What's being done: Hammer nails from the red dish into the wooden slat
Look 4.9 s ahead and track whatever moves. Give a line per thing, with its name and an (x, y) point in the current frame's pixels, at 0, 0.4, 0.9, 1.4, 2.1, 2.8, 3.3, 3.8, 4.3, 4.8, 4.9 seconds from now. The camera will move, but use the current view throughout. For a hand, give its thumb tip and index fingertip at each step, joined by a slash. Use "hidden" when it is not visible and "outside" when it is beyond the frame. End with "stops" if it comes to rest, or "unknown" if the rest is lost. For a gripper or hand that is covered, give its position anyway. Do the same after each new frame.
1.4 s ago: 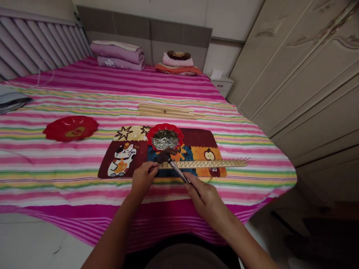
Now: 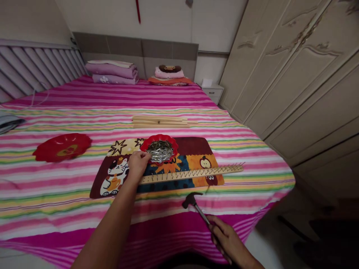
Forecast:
claw hammer: (204, 218) (204, 218) (204, 218) (204, 218) (179, 199) (191, 216) (205, 217) stops
metal nail: hidden (140, 168) (144, 171) (148, 175) (148, 177) (148, 177) hidden hidden hidden hidden hidden
metal nail: hidden hidden hidden hidden hidden hidden hidden (147, 162) (141, 179) (147, 177) (147, 177)
right hand: (210, 222)/(205, 219) (210, 223)/(204, 218) (210, 223)/(204, 218) (209, 223)/(205, 219) (187, 211)/(180, 201) (200, 224)/(191, 213) (209, 223)/(203, 216) stops

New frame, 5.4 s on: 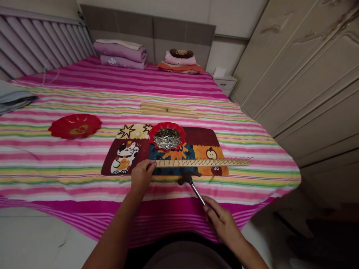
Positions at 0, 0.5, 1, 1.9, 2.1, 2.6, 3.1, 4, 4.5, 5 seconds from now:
claw hammer: (199, 197) (171, 173) (200, 198) (205, 201) stops
metal nail: hidden hidden hidden hidden hidden hidden (153, 140) (146, 160) (148, 159) (151, 156)
left hand: (155, 164)/(155, 164) (154, 165)/(155, 166) (151, 164)/(153, 160) (155, 140)/(154, 142) (158, 142)/(157, 142) (161, 142)/(161, 143) (152, 140)/(150, 142) (143, 161)/(141, 160) (144, 162)/(144, 161) (147, 156)/(146, 156)
right hand: (205, 206)/(199, 197) (177, 181)/(170, 169) (206, 206)/(200, 197) (210, 207)/(204, 202) stops

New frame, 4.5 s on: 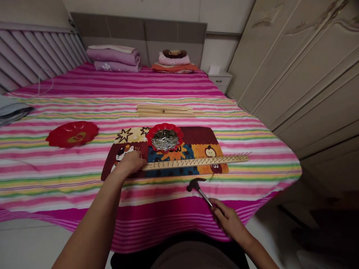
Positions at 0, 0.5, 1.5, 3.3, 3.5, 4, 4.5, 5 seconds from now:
metal nail: hidden hidden hidden hidden hidden hidden (154, 140) (137, 161)

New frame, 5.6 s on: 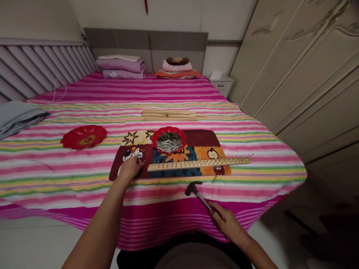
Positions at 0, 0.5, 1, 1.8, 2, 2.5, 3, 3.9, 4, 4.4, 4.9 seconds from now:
claw hammer: (205, 203) (205, 202) (205, 203) (195, 197) (182, 181) (170, 177) (206, 201) stops
metal nail: (144, 163) (149, 166) (153, 165) (155, 166) (155, 167) (153, 168) hidden hidden hidden hidden hidden
metal nail: hidden hidden hidden hidden hidden hidden hidden (152, 147) (146, 157) (146, 157) (150, 164)
left hand: (142, 163)/(140, 165) (149, 163)/(146, 162) (154, 163)/(151, 164) (154, 167)/(155, 167) (153, 167)/(154, 167) (153, 169)/(154, 170) (149, 162)/(151, 160) (150, 150)/(151, 150) (143, 158)/(144, 158) (145, 160)/(144, 162) (151, 162)/(149, 164)
right hand: (211, 209)/(205, 204) (211, 209)/(204, 203) (211, 209)/(205, 204) (202, 207)/(194, 197) (188, 192)/(181, 182) (176, 185)/(170, 175) (210, 208)/(204, 198) (213, 206)/(207, 201) stops

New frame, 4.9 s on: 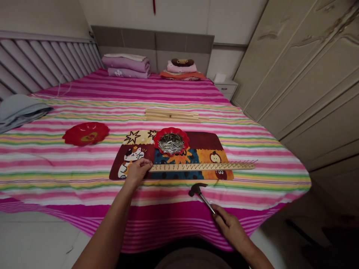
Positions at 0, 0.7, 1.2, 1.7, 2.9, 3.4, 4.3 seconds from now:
claw hammer: (209, 205) (196, 196) (164, 172) (207, 210) (208, 207) (209, 207) (167, 178)
left hand: (153, 163)/(151, 164) (152, 166)/(153, 167) (151, 167)/(150, 170) (151, 157)/(152, 156) (150, 162)/(147, 163) (154, 167)/(151, 168) (151, 171)/(153, 170)
right hand: (214, 213)/(208, 206) (202, 205)/(195, 196) (171, 178)/(165, 169) (213, 216)/(205, 211) (213, 215)/(208, 210) (214, 214)/(208, 208) (177, 186)/(171, 176)

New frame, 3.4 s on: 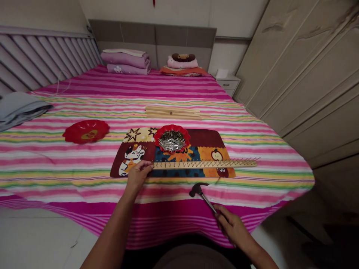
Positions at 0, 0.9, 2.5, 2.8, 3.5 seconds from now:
claw hammer: (210, 205) (174, 175) (271, 167) (261, 164) (263, 164)
right hand: (215, 212)/(209, 206) (178, 184)/(171, 174) (278, 177)/(274, 167) (261, 161)/(261, 158) (218, 165)/(215, 165)

